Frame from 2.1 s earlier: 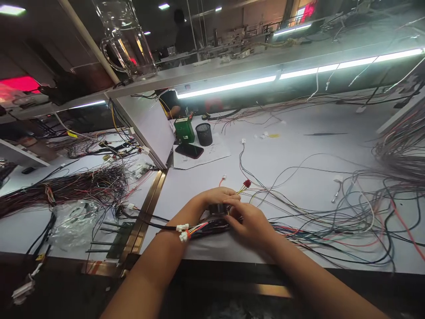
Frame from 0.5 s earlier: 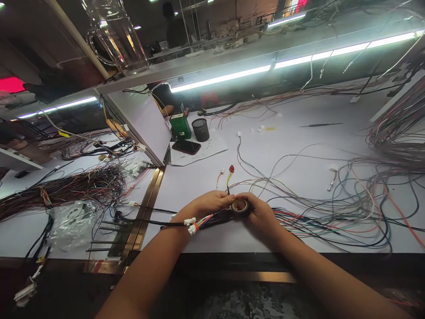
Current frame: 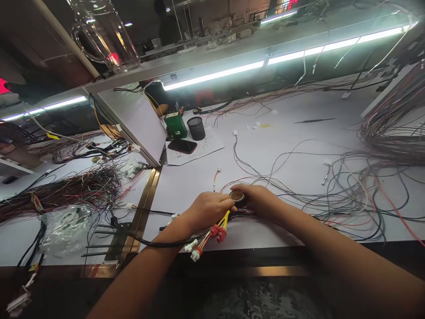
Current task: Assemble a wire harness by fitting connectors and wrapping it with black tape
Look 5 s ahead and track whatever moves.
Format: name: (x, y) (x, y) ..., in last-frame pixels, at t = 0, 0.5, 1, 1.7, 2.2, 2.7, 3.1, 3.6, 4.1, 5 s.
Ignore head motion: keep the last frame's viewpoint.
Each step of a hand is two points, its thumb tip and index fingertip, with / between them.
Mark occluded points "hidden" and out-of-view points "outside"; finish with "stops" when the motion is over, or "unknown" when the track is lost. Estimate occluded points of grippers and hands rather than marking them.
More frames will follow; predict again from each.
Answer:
multicolored wire harness with connectors: (229, 211) (235, 218) (229, 220) (228, 220) (225, 212) (227, 218) (224, 220) (234, 224) (227, 229) (221, 232)
roll of black tape: (238, 197) (230, 204) (222, 213) (224, 214) (241, 206) (245, 214) (250, 221) (256, 231) (259, 244) (259, 244)
left hand: (235, 210)/(232, 214) (238, 218)/(242, 221) (242, 211)/(232, 215) (237, 206)/(228, 209) (224, 199)/(227, 203) (229, 211)/(228, 213) (227, 213)/(231, 213) (236, 218)/(235, 199) (194, 262)/(194, 233) (205, 212)/(202, 216)
right hand: (242, 203)/(231, 192) (222, 205)/(223, 196) (238, 224)/(239, 218) (238, 218)/(232, 217) (252, 210)/(242, 206) (234, 210)/(230, 210) (234, 214)/(233, 222) (257, 247)/(239, 245) (226, 210)/(216, 210) (208, 225)/(209, 218)

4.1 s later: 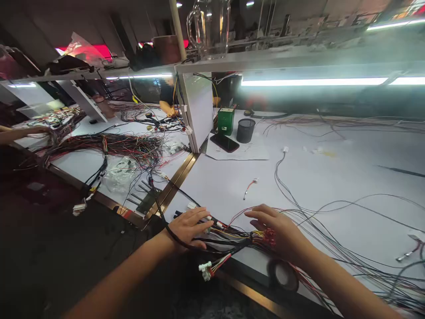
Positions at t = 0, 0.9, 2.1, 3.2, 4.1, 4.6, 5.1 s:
multicolored wire harness with connectors: (249, 239) (249, 240) (255, 228) (247, 237) (241, 238) (244, 232) (250, 234)
long dark wires with white connector: (278, 177) (278, 177) (277, 170) (251, 190) (223, 214) hidden hidden
left hand: (206, 250)/(213, 225) (241, 214)/(234, 215) (229, 211)/(220, 214) (226, 213)/(230, 209) (215, 199)/(218, 203) (216, 196)/(216, 199) (222, 196)/(222, 197)
right hand: (256, 221)/(244, 215) (236, 226)/(239, 220) (273, 173)/(278, 175) (248, 170)/(240, 161) (220, 208)/(218, 203) (234, 216)/(225, 219) (245, 219)/(252, 230)

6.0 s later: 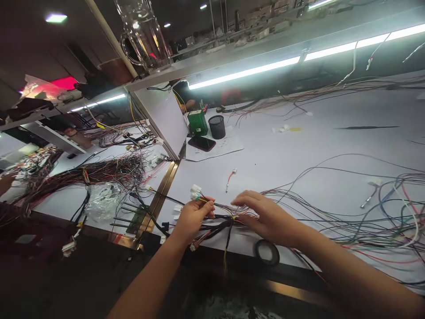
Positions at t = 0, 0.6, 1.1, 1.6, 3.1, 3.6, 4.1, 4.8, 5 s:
multicolored wire harness with connectors: (230, 221) (229, 221) (226, 218) (225, 220) (230, 219) (230, 213) (231, 209) (232, 217) (231, 219)
roll of black tape: (267, 253) (230, 204) (220, 197) (222, 204) (225, 211) (233, 206) (241, 202) (222, 211) (221, 212)
left hand: (213, 202)/(214, 202) (213, 203)/(215, 201) (213, 204)/(215, 203) (213, 201)/(214, 196) (224, 189)/(227, 189) (236, 198)/(240, 200) (218, 181)/(223, 184) (240, 181)/(239, 185) (240, 183)/(238, 189)
right hand: (243, 219)/(231, 210) (232, 207)/(226, 202) (215, 208)/(211, 197) (220, 208)/(212, 199) (237, 212)/(225, 199) (230, 198)/(226, 188) (248, 206)/(238, 195) (241, 220)/(230, 209) (240, 220)/(225, 208)

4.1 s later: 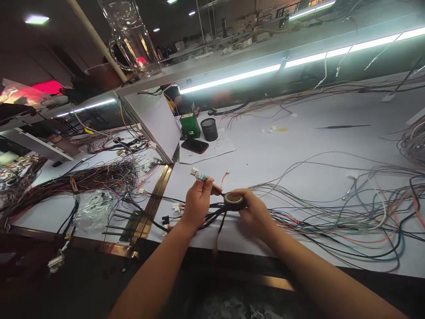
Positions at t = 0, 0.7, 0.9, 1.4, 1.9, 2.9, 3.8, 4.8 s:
multicolored wire harness with connectors: (224, 208) (226, 217) (225, 219) (221, 221) (227, 215) (226, 222) stops
roll of black tape: (234, 201) (216, 212) (215, 213) (222, 210) (236, 201) hidden hidden (230, 208)
left hand: (211, 182)/(216, 185) (232, 182)/(232, 185) (233, 183)/(231, 189) (218, 179)/(220, 187) (224, 205)/(222, 202) (230, 222)/(230, 221) (225, 249)/(232, 244) (210, 212)/(210, 212)
right hand: (241, 205)/(231, 195) (235, 219)/(223, 209) (234, 219)/(219, 208) (227, 217)/(221, 212) (240, 204)/(234, 198) (236, 215)/(236, 220) (242, 209)/(236, 206) (240, 215)/(232, 210)

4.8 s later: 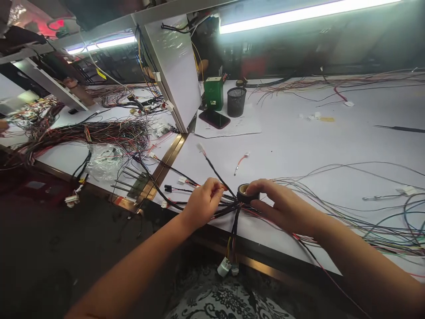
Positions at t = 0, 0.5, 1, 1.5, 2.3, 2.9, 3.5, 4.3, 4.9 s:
roll of black tape: (247, 192) (240, 193) (234, 187) (239, 187) (246, 186) (241, 190) (239, 183) (335, 167) (335, 167)
left hand: (221, 191)/(222, 191) (237, 206)/(236, 195) (233, 203)/(238, 201) (237, 186)/(242, 187) (234, 184)/(233, 186) (239, 194)/(230, 188) (240, 199)/(232, 187) (202, 218)/(216, 209) (200, 166)/(199, 152)
right hand: (257, 202)/(249, 194) (247, 202)/(240, 202) (245, 192)/(235, 192) (239, 192)/(234, 175) (251, 188)/(243, 178) (239, 191)/(235, 191) (244, 194)/(235, 197) (246, 203)/(226, 192) (232, 202)/(228, 201)

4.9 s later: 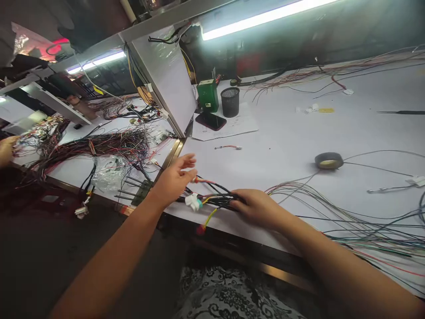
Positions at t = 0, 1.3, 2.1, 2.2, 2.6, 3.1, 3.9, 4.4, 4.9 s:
multicolored wire harness with connectors: (234, 200) (244, 204) (239, 204) (238, 206) (241, 204) (238, 208) (231, 200) (239, 201) (247, 211)
left hand: (196, 172)/(195, 157) (228, 199)/(223, 199) (215, 184)/(217, 191) (208, 181)/(212, 197) (211, 209)/(217, 212) (228, 211)/(229, 211) (209, 164)/(211, 184) (245, 192)/(252, 187) (253, 240)/(257, 225)
right hand: (232, 204)/(228, 204) (245, 210)/(232, 195) (230, 206)/(235, 203) (229, 207)/(236, 204) (235, 199)/(239, 204) (234, 206)/(236, 209) (229, 201)/(241, 205) (241, 217)/(242, 199) (249, 215)/(244, 215)

